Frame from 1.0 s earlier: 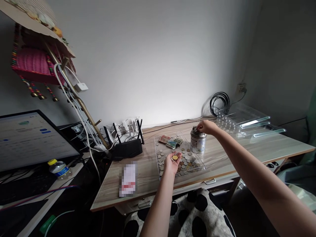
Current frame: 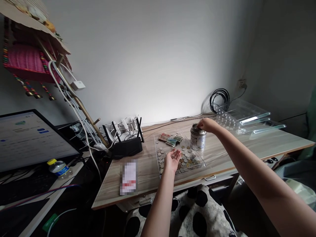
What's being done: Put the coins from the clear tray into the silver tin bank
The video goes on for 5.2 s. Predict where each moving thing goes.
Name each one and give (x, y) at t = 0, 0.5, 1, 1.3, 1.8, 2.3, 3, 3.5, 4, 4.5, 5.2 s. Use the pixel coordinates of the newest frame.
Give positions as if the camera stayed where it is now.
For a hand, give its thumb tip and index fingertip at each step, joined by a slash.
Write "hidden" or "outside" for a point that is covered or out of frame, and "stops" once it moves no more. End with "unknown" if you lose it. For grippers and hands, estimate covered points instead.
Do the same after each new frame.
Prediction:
handful of coins: hidden hidden hidden hidden hidden (178, 158) (169, 158) (171, 158) (170, 157) stops
left hand: (174, 152)/(175, 150) (168, 149)/(176, 147) (171, 149)/(178, 148) (181, 157)/(181, 154) (177, 171)/(176, 162) (178, 154)/(179, 155) (168, 153)/(170, 152) (169, 153)/(173, 152) (169, 155)/(170, 153) (171, 152)/(174, 153) (168, 149)/(172, 149)
right hand: (200, 127)/(197, 128) (174, 161)/(174, 161) (201, 127)/(199, 127) (188, 145)/(184, 143) (195, 167)/(190, 164) (183, 161)/(183, 160) (191, 170)/(189, 167) (178, 157)/(178, 156) (185, 133)/(183, 132) (199, 128)/(198, 128) (175, 152)/(173, 151)

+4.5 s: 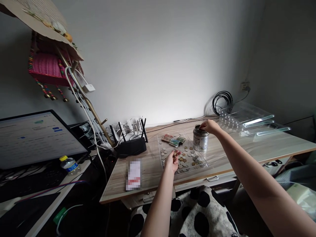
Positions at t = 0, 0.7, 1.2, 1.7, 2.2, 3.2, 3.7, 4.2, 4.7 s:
right hand: (202, 129)/(200, 129) (178, 151)/(176, 150) (178, 150)/(178, 151) (206, 128)/(205, 128) (200, 128)/(198, 127) (202, 129)/(202, 129) (177, 158)/(174, 157) (203, 125)/(202, 125) (196, 129)/(193, 128)

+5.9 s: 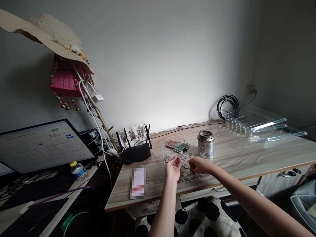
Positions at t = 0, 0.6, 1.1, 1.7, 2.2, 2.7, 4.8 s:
left hand: (174, 160)/(175, 157) (171, 158)/(175, 157) (172, 157)/(178, 157) (173, 158)/(177, 156) (164, 155)/(166, 153) (167, 157)/(169, 155) (160, 162)/(159, 161)
right hand: (194, 168)/(192, 167) (197, 137)/(194, 135) (193, 141)/(191, 141) (206, 134)/(206, 134) (183, 168)/(180, 158) (177, 180)/(174, 173) (170, 179)/(168, 177)

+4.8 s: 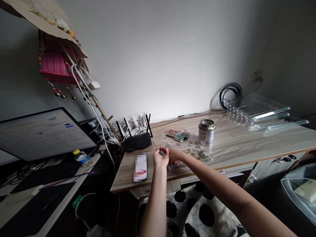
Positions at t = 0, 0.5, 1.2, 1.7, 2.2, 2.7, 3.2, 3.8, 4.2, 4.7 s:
handful of coins: (162, 153) (172, 150) (181, 147) (179, 147) (179, 147) (180, 147) (176, 150) (179, 147) (178, 151) (179, 152)
left hand: (161, 149)/(160, 148) (171, 146)/(171, 144) (182, 147)/(181, 144) (179, 144)/(179, 148) (180, 146)/(178, 148) (181, 146)/(180, 147) (177, 147)/(178, 146) (181, 146)/(179, 148) (179, 146)/(181, 146) (181, 148)/(181, 146)
right hand: (170, 165)/(168, 163) (177, 146)/(173, 144) (185, 140)/(183, 140) (208, 122)/(206, 122) (209, 121)/(206, 122) (189, 138)/(187, 138) (204, 122)/(201, 122) (196, 130)/(192, 128) (191, 134)/(189, 133) (207, 122)/(205, 122)

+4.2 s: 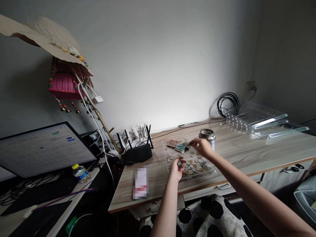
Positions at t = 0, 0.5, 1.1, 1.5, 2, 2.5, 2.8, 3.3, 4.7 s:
right hand: (191, 144)/(189, 144) (206, 132)/(204, 132) (203, 137)/(206, 127) (185, 157)/(184, 158) (208, 130)/(206, 129) (205, 135)/(203, 128) (202, 137)/(205, 131) (178, 162)/(175, 160) (204, 130)/(203, 130)

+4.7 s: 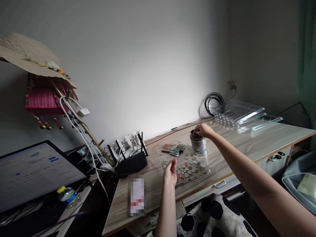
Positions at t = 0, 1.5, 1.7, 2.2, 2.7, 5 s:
right hand: (194, 132)/(193, 132) (196, 132)/(194, 131) (182, 156)/(177, 152) (192, 136)/(189, 134) (197, 133)/(196, 133) (187, 171)/(187, 168)

